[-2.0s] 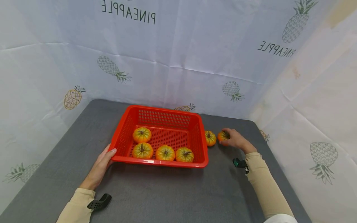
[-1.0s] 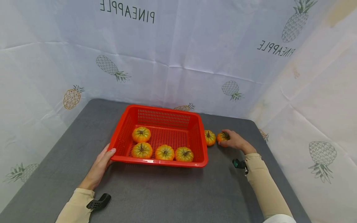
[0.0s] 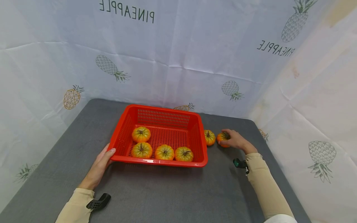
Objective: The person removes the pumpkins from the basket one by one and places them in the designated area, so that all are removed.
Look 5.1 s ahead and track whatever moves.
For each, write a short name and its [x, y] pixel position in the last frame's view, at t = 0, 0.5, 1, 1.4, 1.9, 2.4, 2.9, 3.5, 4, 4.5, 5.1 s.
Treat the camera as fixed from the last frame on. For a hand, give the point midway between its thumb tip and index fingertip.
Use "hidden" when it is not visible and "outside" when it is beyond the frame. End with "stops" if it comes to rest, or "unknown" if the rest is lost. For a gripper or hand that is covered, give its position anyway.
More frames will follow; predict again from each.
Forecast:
right hand: [222, 137] [222, 133] [220, 125] [215, 117] [204, 110] [192, 106] [177, 104] [161, 104] [149, 107] [140, 114] [136, 129]

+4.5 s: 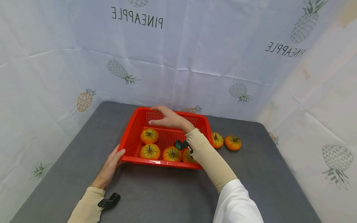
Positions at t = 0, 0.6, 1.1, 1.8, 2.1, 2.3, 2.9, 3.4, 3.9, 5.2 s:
left hand: [125, 147] [124, 147] [124, 147] [125, 147] [124, 147] [124, 147] [124, 148] [122, 150] [121, 155] [121, 156]
right hand: [149, 116] [145, 130] [143, 137] [143, 138] [144, 138] [144, 138] [144, 137] [144, 138] [144, 137] [147, 137]

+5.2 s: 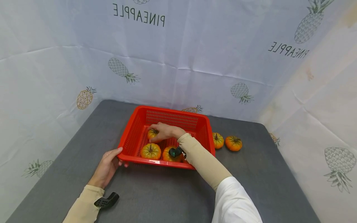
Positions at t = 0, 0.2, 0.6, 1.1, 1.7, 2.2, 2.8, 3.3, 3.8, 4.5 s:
small orange pumpkin: [155, 134] [156, 134] [156, 134] [154, 133] [154, 134] [156, 137] [160, 135] [169, 132] [177, 128] [188, 126]
right hand: [147, 136] [147, 136] [147, 134] [146, 127] [147, 129] [147, 137] [151, 136] [160, 132] [169, 127] [179, 124]

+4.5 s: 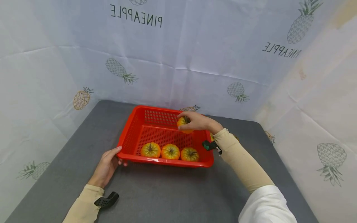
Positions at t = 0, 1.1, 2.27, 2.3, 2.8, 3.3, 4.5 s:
small orange pumpkin: [186, 125] [207, 119] [226, 121] [227, 121] [233, 122] [239, 125] [248, 135]
right hand: [178, 123] [199, 116] [220, 117] [221, 117] [228, 118] [234, 120] [243, 130]

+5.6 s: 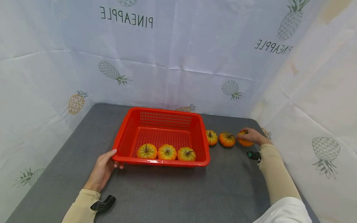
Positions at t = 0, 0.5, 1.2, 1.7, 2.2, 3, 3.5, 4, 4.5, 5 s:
right hand: [241, 135] [242, 137] [242, 136] [241, 136] [243, 133] [241, 121] [235, 112] [226, 108] [215, 110] [205, 114]

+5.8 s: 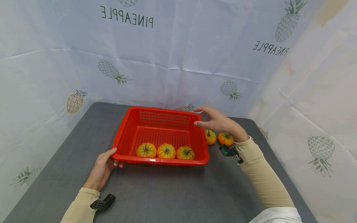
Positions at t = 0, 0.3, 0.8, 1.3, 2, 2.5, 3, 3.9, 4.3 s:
right hand: [195, 119] [192, 121] [188, 125] [184, 127] [181, 137] [180, 143] [180, 148] [178, 156] [178, 156]

